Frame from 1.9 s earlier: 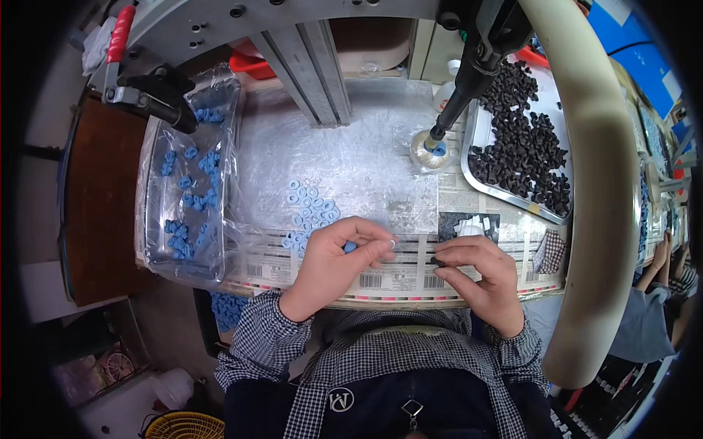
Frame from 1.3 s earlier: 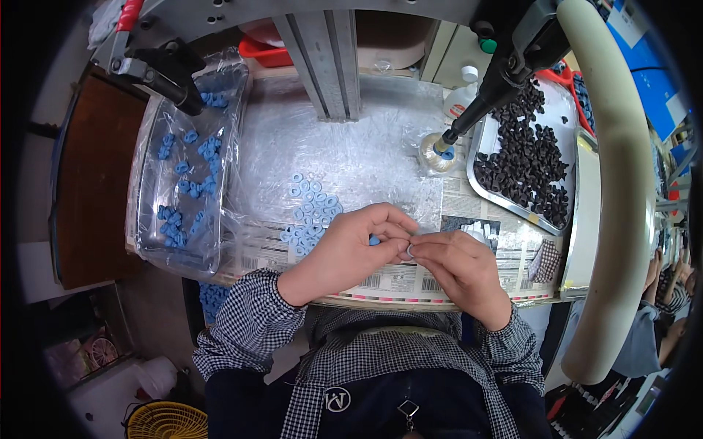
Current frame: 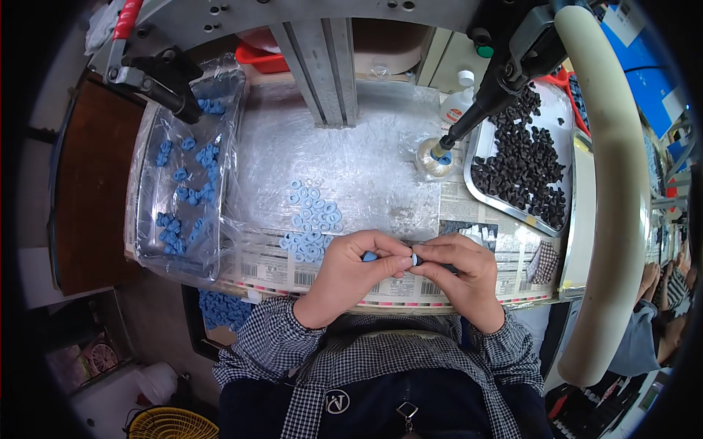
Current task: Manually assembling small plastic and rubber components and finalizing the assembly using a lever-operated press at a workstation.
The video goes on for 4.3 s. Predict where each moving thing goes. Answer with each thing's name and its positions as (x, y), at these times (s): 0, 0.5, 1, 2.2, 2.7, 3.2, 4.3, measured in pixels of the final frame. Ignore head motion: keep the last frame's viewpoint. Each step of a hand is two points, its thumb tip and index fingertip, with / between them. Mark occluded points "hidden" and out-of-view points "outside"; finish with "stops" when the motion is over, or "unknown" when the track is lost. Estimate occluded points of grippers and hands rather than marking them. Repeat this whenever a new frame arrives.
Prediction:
cream press lever handle: (618, 180) (618, 180) (618, 180) (618, 180) (618, 180) (618, 180) (529, 161)
blue plastic housing: (369, 257) (377, 230) (394, 242) (405, 250) (423, 247) (427, 250) hidden
small black plug: (420, 260) (465, 238) (498, 240) (474, 246) (450, 255) (435, 253) hidden
light blue ring: (414, 260) (460, 238) (494, 240) hidden (444, 253) (430, 252) hidden
left hand: (407, 262)/(408, 255) (376, 216)/(398, 209) (402, 259)/(404, 234) (405, 263)/(410, 237) (418, 259)/(422, 229) unknown
right hand: (416, 268)/(416, 248) (454, 250)/(460, 226) (494, 250)/(500, 232) (474, 255)/(477, 240) (446, 265)/(449, 243) (433, 264)/(436, 241) (502, 184)/(500, 174)

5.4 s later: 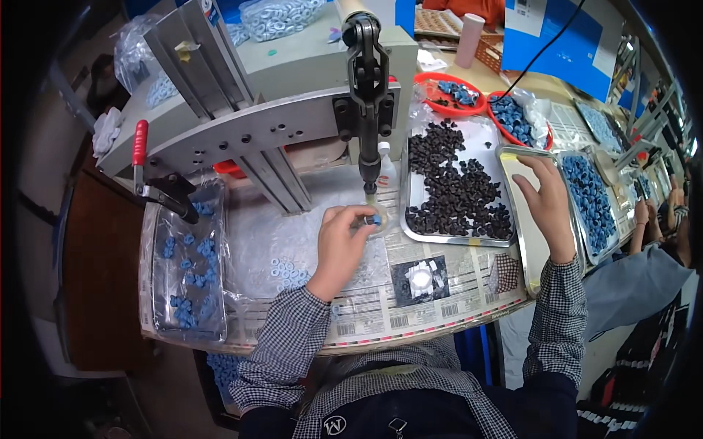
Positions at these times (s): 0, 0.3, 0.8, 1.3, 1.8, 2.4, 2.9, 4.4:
cream press lever handle: (351, 5) (351, 5) (280, 5) (443, 193) stops
small black plug: hidden hidden hidden hidden hidden hidden (429, 274) (380, 297)
left hand: (369, 226)/(366, 210) (374, 226)/(373, 207) (366, 225)/(354, 201) (368, 226)/(357, 198) (333, 210)/(324, 184) (318, 303)/(320, 296) (338, 307)/(338, 300) (369, 302)/(375, 288)
right hand: (519, 176)/(522, 157) (446, 112)/(446, 85) (249, 131)/outside (429, 199)/(444, 152) (471, 154)/(470, 155) (476, 171)/(469, 158) (433, 284)/(432, 269) (381, 308)/(382, 291)

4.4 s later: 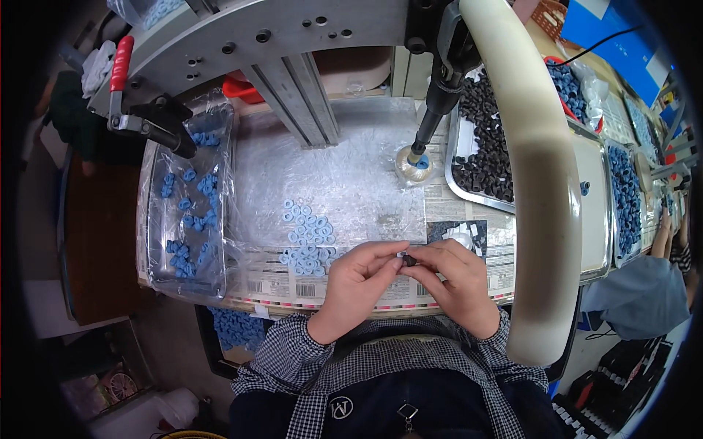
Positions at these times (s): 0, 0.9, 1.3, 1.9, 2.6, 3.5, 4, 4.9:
blue plastic housing: (422, 162) (422, 162) (422, 162) (422, 162) (422, 162) (422, 162) (422, 162) (549, 182)
blue plastic housing: hidden hidden (189, 201) (342, 251) (409, 253) (412, 256) (430, 256) (387, 207)
small black plug: (409, 260) (428, 252) (475, 235) (470, 245) (447, 256) (424, 256) hidden hidden
light blue ring: (400, 258) (423, 253) (470, 236) (458, 245) (442, 256) (419, 256) hidden hidden
left hand: (395, 264)/(404, 248) (323, 243)/(327, 227) (189, 206)/(188, 196) (336, 256)/(341, 236) (408, 265)/(410, 237) (411, 265)/(415, 235) (426, 270)/(436, 241) unknown
right hand: (408, 274)/(413, 254) (429, 266)/(425, 245) (475, 246)/(478, 227) (473, 254)/(476, 239) (449, 267)/(450, 245) (427, 270)/(426, 247) (440, 270)/(439, 256) (412, 166)/(415, 150)

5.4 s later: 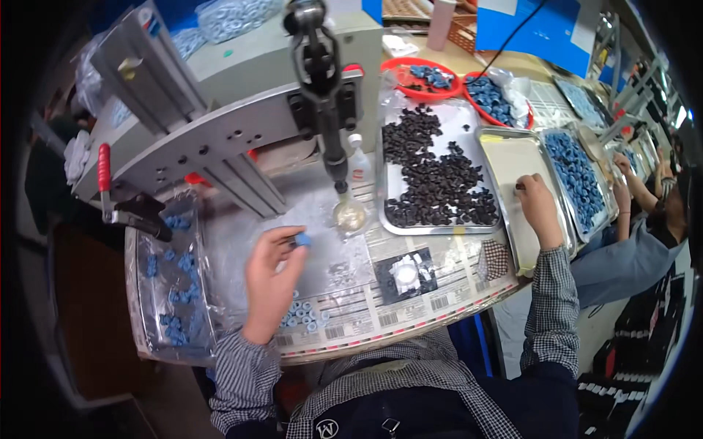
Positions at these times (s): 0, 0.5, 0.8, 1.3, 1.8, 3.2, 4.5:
cream press lever handle: (429, 207) (429, 207) (429, 207) (334, 174) (438, 206) stops
blue plastic housing: (303, 239) (350, 215) (349, 212) hidden hidden (350, 216) (350, 216)
small black plug: hidden hidden hidden hidden hidden (435, 191) (356, 299)
left hand: (303, 250)/(296, 231) (351, 222)/(347, 202) (352, 225)/(344, 196) (346, 229)/(339, 215) (349, 228)/(335, 187) (305, 312)/(306, 304) (342, 300)/(350, 289)
right hand: (519, 192)/(521, 184) (440, 150)/(438, 129) outside (274, 423)/(316, 400) (427, 211)/(424, 202) (437, 194)/(437, 185) (365, 308)/(356, 295)

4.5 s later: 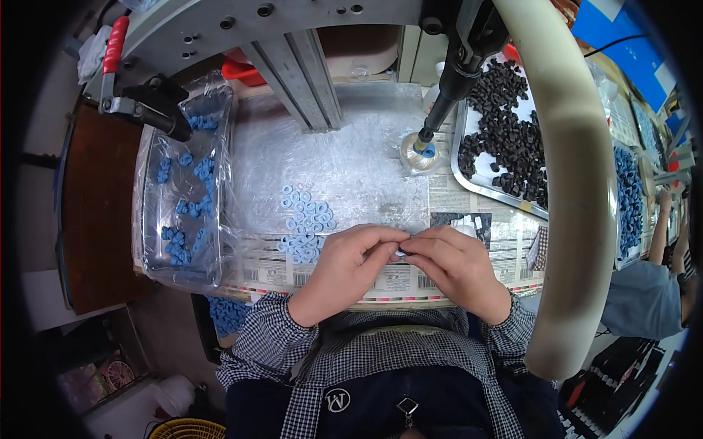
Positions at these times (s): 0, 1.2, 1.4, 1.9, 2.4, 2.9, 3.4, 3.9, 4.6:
blue plastic housing: (185, 159) (185, 159) (189, 158) (235, 212) (391, 243) (418, 247) (416, 250) (416, 251) hidden
small black plug: (405, 250) (478, 211) (468, 219) (488, 216) (471, 237) (436, 249) (428, 253) (425, 253) hidden
light blue ring: (400, 254) (473, 212) (464, 220) (484, 216) (460, 231) (431, 248) (423, 251) (420, 252) hidden
left hand: (389, 247)/(401, 236) (171, 155)/(173, 145) (185, 161)/(182, 148) (238, 222)/(233, 190) (389, 257)/(391, 227) (417, 257)/(419, 231) stops
right hand: (412, 263)/(408, 246) (479, 224)/(479, 201) (467, 230)/(468, 210) (486, 227)/(489, 209) (473, 247)/(475, 232) (439, 263)/(440, 239) (431, 264)/(430, 242) (428, 264)/(430, 246) (423, 158)/(423, 132)

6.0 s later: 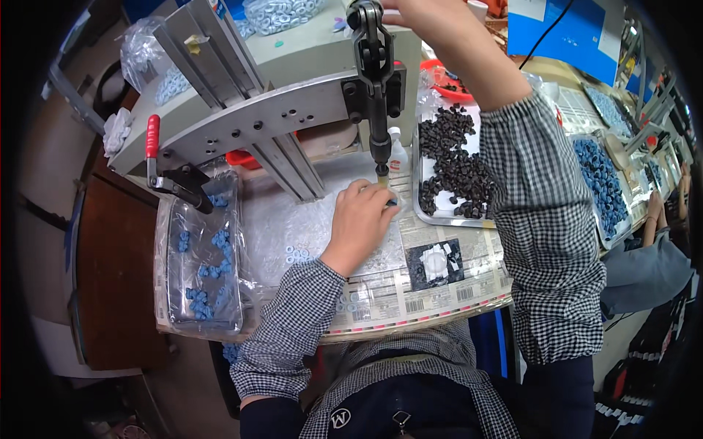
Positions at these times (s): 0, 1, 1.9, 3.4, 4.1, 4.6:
cream press lever handle: hidden (372, 136) (480, 159) stops
small black plug: hidden hidden (453, 186) (396, 276) (437, 244) (445, 248)
light blue ring: hidden hidden hidden (391, 278) (433, 246) (441, 250)
left hand: (392, 210)/(390, 196) (396, 210)/(388, 189) (345, 301)/(344, 295) (386, 279)/(390, 273) (204, 246)/(205, 238) (214, 243)/(204, 228)
right hand: outside (328, 315)/(345, 270) (458, 194)/(452, 181) (398, 287)/(394, 266) (441, 256)/(437, 238) (447, 256)/(445, 240)

